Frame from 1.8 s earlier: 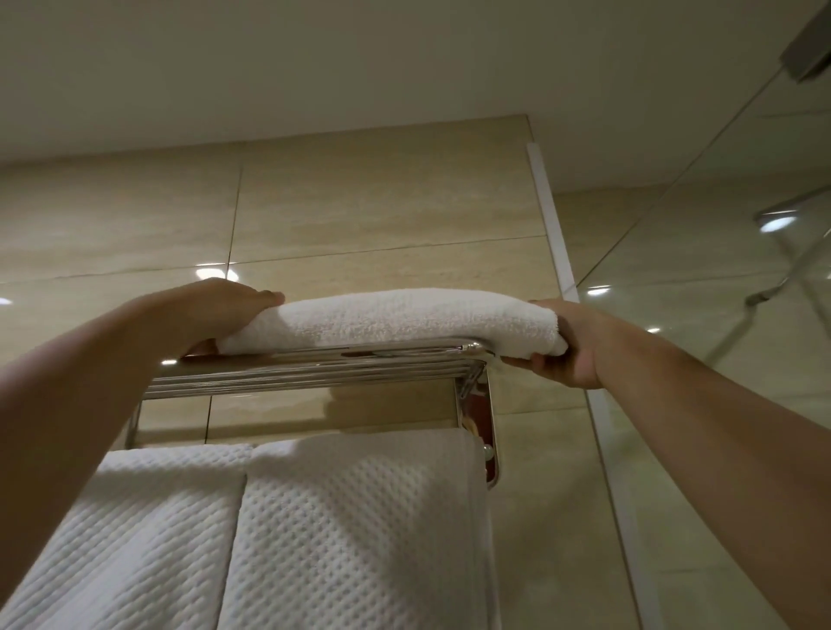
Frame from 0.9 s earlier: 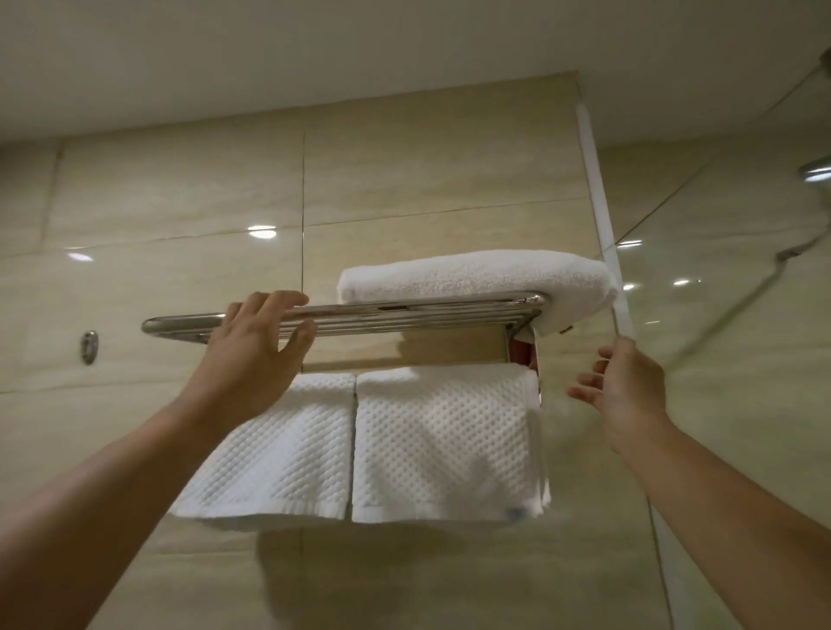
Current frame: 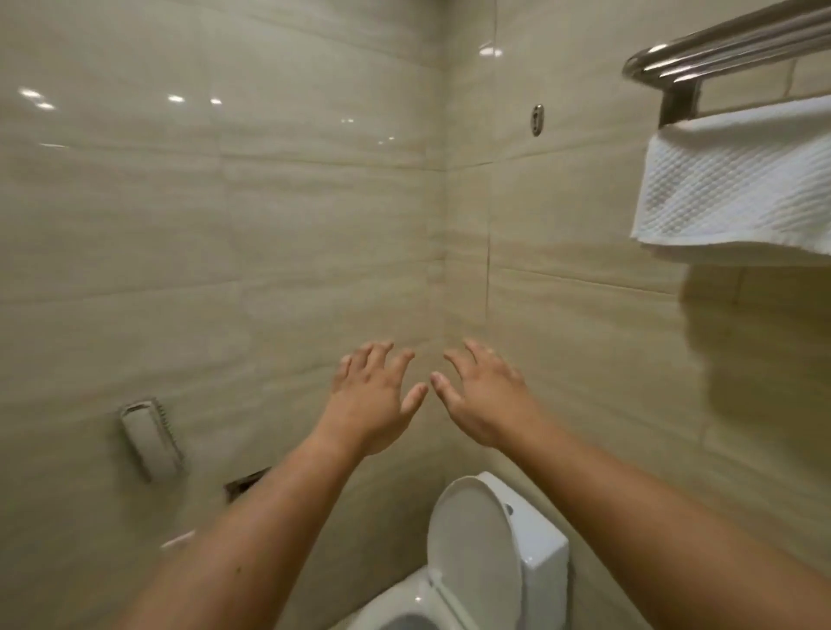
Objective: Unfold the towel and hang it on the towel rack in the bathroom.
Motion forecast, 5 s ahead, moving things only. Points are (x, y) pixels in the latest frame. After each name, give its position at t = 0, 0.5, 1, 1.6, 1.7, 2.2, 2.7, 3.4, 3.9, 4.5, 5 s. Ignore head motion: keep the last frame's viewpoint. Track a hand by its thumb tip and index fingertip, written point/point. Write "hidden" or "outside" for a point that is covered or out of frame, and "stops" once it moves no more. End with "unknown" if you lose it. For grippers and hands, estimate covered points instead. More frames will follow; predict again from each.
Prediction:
left hand: (425, 384)/(411, 351) outside unknown
right hand: (433, 372)/(446, 346) outside/(222, 603) unknown

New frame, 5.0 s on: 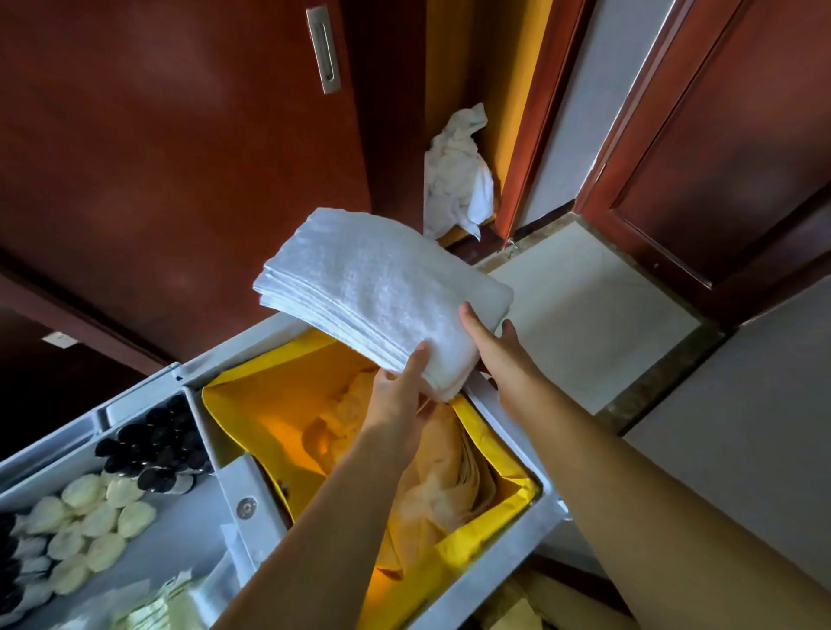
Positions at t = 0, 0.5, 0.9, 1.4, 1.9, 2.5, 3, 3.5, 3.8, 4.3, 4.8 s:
folded white bath towel: (382, 294) (383, 292) (378, 307) (412, 353) (492, 464) outside outside outside hidden hidden hidden
left hand: (433, 344)/(417, 360) (419, 335)/(421, 366) (401, 367)/(408, 373) (288, 391)/(342, 404) (282, 407)/(342, 415) (335, 550)/(342, 491) outside outside outside unknown
right hand: (462, 305)/(499, 320) (432, 314)/(507, 308) (427, 334)/(529, 295) (512, 365)/(639, 311) (668, 505)/outside outside outside unknown

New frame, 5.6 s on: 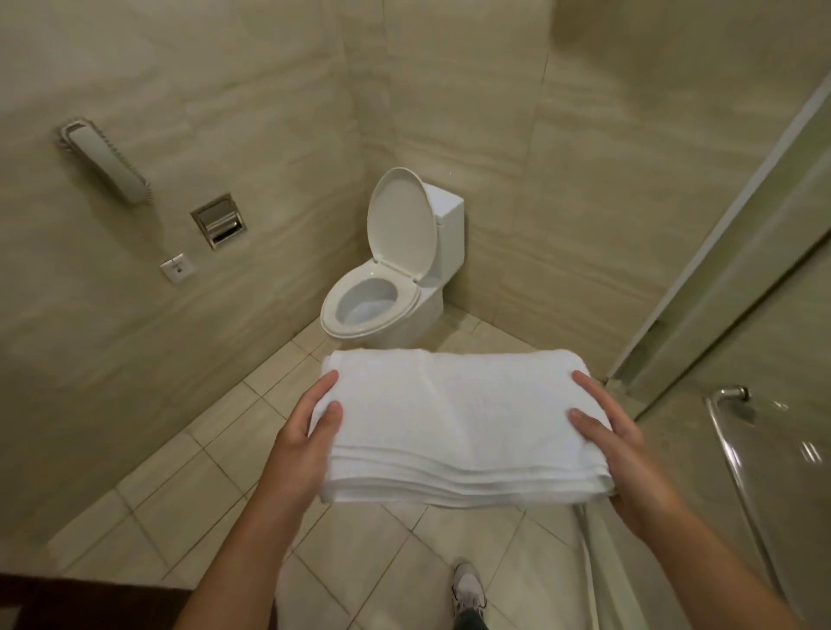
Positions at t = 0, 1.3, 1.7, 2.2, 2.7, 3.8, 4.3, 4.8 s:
folded white bath towel: (464, 425) (368, 191) (404, 118) outside outside hidden outside outside
left hand: (335, 400)/(340, 370) (306, 179)/(311, 164) (348, 104)/(349, 95) outside outside unknown
right hand: (568, 413)/(574, 376) (431, 186)/(438, 168) (458, 114)/(467, 92) outside outside unknown

